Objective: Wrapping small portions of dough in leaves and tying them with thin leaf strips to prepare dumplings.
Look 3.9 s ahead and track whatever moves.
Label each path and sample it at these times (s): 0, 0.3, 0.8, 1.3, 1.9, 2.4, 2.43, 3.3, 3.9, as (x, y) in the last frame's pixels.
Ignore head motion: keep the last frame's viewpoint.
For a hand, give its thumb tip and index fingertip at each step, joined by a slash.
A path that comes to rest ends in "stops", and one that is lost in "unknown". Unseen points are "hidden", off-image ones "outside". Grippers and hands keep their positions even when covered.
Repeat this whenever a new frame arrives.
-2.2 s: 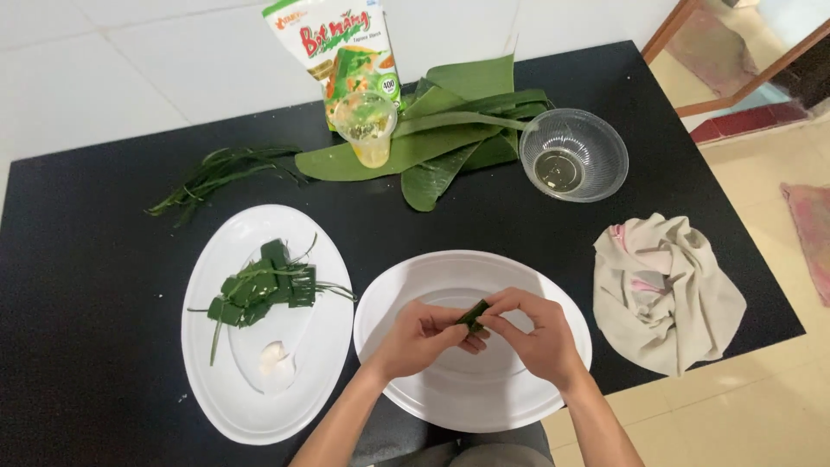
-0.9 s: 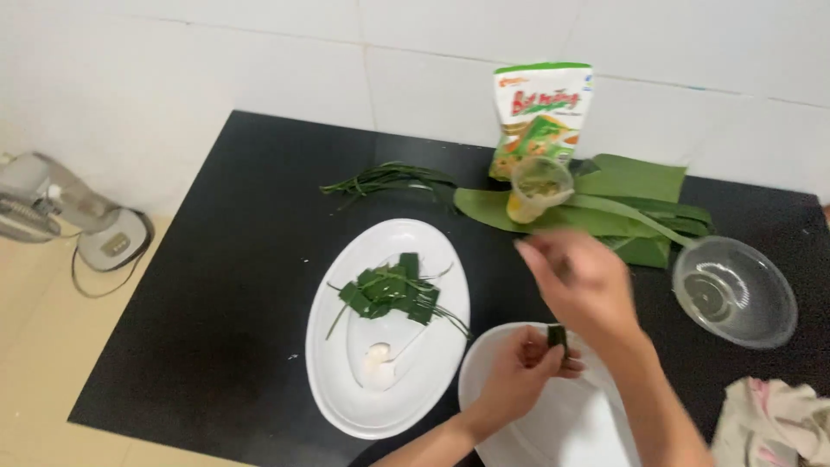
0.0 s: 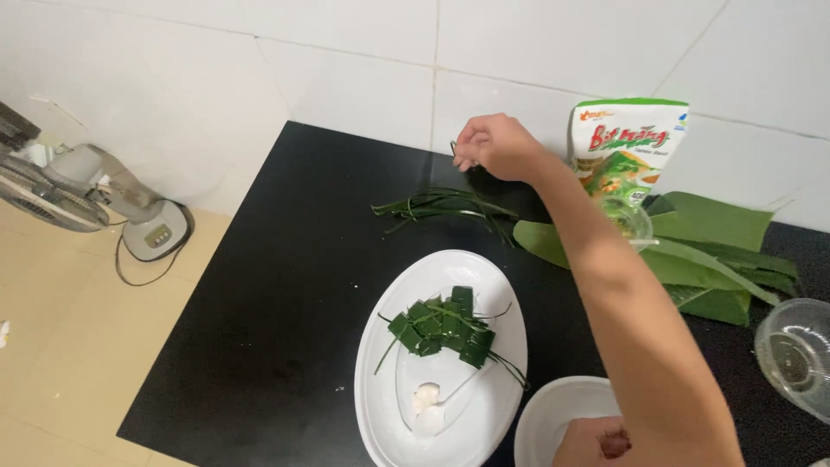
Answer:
small leaf-wrapped dumpling: (648, 432) (653, 440) (657, 439) outside outside outside outside outside (689, 459)
thin green leaf strip: (455, 150) (483, 146) (606, 293) outside outside outside outside outside outside
left hand: (651, 453)/(655, 439) (652, 446)/(661, 443) (654, 447)/(659, 447) outside outside outside outside outside outside/(699, 458)
right hand: (461, 150)/(461, 156) (489, 132)/(489, 141) outside outside/(734, 458) outside/(725, 454) outside outside (716, 451)/(695, 449) outside/(666, 463)

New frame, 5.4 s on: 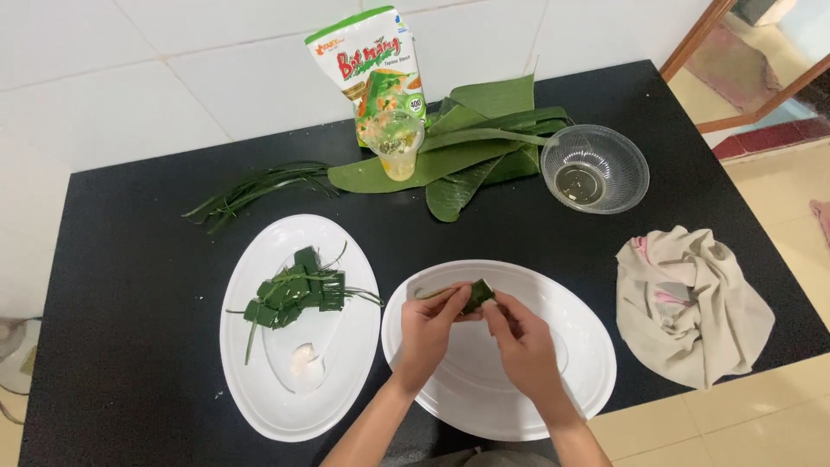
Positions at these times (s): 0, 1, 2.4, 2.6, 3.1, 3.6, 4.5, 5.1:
small leaf-wrapped dumpling: (476, 296) (473, 300) (467, 290) (465, 289) (487, 299) (484, 304) (450, 294) (434, 321)
thin green leaf strip: (456, 293) (487, 304) (474, 310) (474, 307) (479, 297) (471, 300) (463, 312) (451, 317)
left hand: (467, 293)/(477, 285) (464, 298)/(466, 284) (458, 297)/(459, 280) (453, 298)/(456, 279) (474, 310)/(483, 297) (455, 298)/(476, 319) (437, 276)/(447, 299) (394, 269)/(410, 275)
right hand: (491, 310)/(479, 302) (513, 282)/(499, 302) (489, 319)/(488, 325) (481, 315)/(484, 319) (478, 308)/(485, 301) (467, 321)/(476, 307) (473, 347)/(480, 334) (479, 342)/(480, 333)

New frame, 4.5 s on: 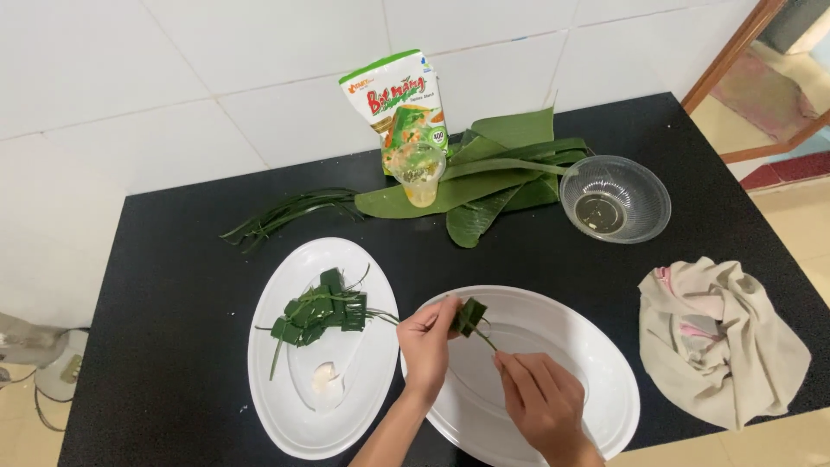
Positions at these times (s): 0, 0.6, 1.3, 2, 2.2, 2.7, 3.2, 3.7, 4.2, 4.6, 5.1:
small leaf-wrapped dumpling: (468, 317) (452, 342) (446, 344) (454, 355) (463, 358) (447, 350) (444, 345) (461, 356) (500, 339) (508, 337) (516, 349)
thin green leaf strip: (481, 335) (469, 339) (456, 317) (484, 300) (487, 305) (479, 312) (472, 323) (477, 330) (516, 321) (528, 310) (509, 318)
left hand: (456, 299)/(465, 321) (415, 290)/(429, 297) (413, 293)/(424, 293) (455, 298)/(458, 292) (480, 312)/(483, 305) (456, 300)/(460, 298) (446, 293)/(447, 292) (452, 311)/(454, 301) (493, 322)/(502, 328) (508, 342)/(505, 328) (509, 354)/(511, 339)
right hand: (490, 370)/(497, 357) (495, 364)/(497, 355) (483, 370)/(477, 357) (481, 309)/(479, 313) (486, 315)/(480, 318) (514, 340)/(521, 369) (529, 359)/(538, 338) (467, 356)/(463, 354) (517, 338)/(512, 340) (542, 322)/(531, 320) (523, 324)/(512, 330)

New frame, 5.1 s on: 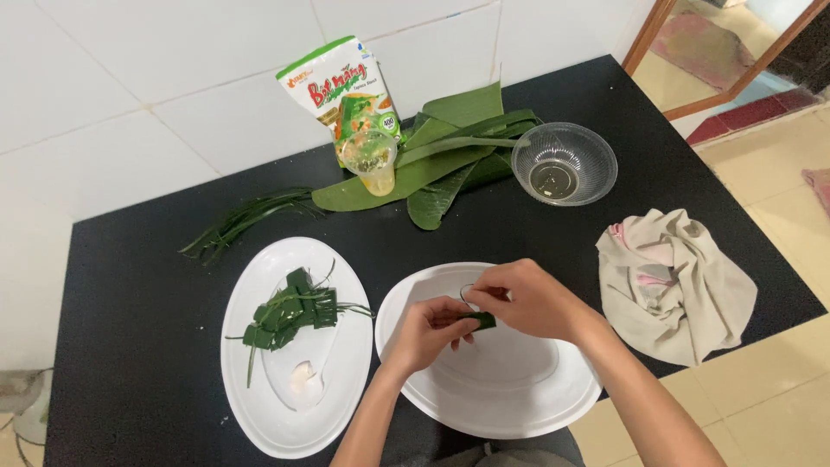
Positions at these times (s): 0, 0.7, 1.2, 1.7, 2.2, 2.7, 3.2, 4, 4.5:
small leaf-wrapped dumpling: (479, 320) (477, 329) (481, 328) (479, 322) (454, 293) (454, 295) (432, 280) (449, 296) (451, 300)
thin green leaf strip: (464, 291) (454, 277) (481, 332) (478, 322) (443, 284) (440, 287) (449, 308) (435, 289) (449, 301)
left hand: (472, 327)/(474, 312) (472, 336)/(470, 322) (479, 336)/(478, 323) (472, 323)/(476, 308) (445, 295)/(456, 282) (447, 297)/(457, 284) (425, 287)/(425, 270) (440, 296)/(451, 284) (440, 298)/(453, 293)
right hand: (478, 295)/(469, 302) (496, 275)/(503, 293) (475, 288)/(508, 306) (462, 271)/(487, 291) (463, 316)/(455, 316) (466, 308)/(459, 303) (484, 350)/(469, 346) (464, 310)/(452, 312) (458, 321)/(456, 326)

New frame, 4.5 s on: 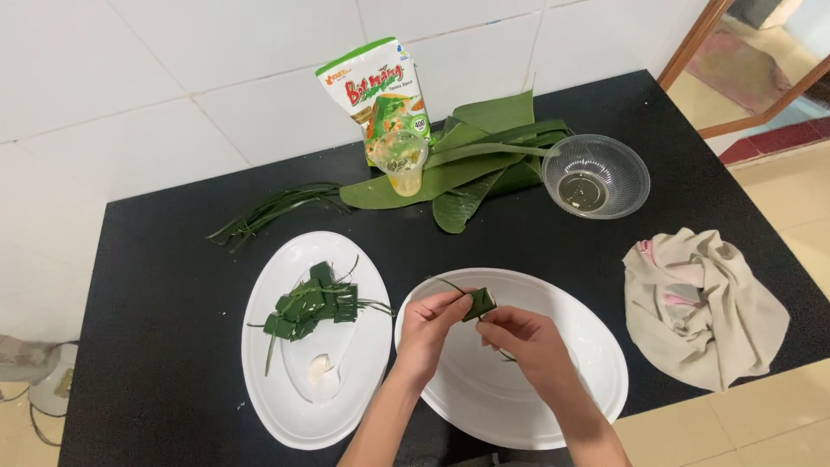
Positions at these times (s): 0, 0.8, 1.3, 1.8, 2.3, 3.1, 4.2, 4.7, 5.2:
small leaf-wrapped dumpling: (479, 304) (470, 298) (480, 310) (480, 312) (481, 319) (492, 310) (501, 321) (501, 322) (488, 317)
thin green leaf strip: (476, 305) (488, 316) (497, 320) (488, 315) (485, 306) (499, 308) (512, 305) (490, 324) (484, 329)
left hand: (469, 300)/(481, 297) (462, 298)/(460, 283) (476, 305)/(475, 292) (477, 309)/(476, 296) (479, 316)/(487, 306) (487, 316)/(490, 305) (495, 321)/(499, 316) (485, 320)/(503, 314) (477, 304)/(489, 309)
right hand: (483, 325)/(481, 330) (531, 337)/(532, 338) (518, 304)/(514, 291) (497, 310)/(494, 304) (491, 313)/(486, 304) (505, 309)/(511, 309) (512, 319)/(517, 318) (495, 335)/(497, 328) (484, 349)/(484, 346)

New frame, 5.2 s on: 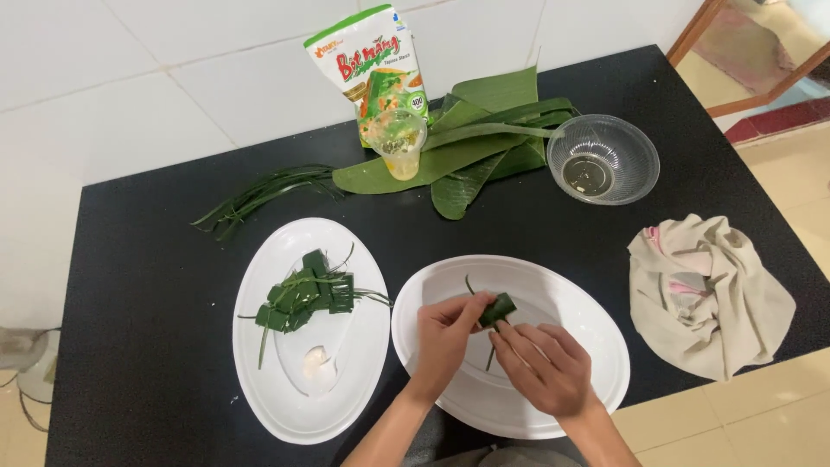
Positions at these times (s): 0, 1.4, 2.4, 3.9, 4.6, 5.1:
small leaf-wrapped dumpling: (495, 310) (477, 319) (296, 298) stops
thin green leaf strip: (492, 323) (474, 316) (305, 290) (305, 290) (311, 289) (313, 301)
left hand: (484, 296)/(497, 302) (441, 277)/(458, 288) (255, 297)/(260, 297) (246, 301)/(256, 328) (254, 308)/(260, 333) (248, 316)/(254, 343)
right hand: (491, 343)/(492, 341) (510, 362)/(511, 359) (345, 270)/(342, 272) (361, 269)/(376, 282) (364, 279)/(379, 288) (365, 288)/(383, 301)

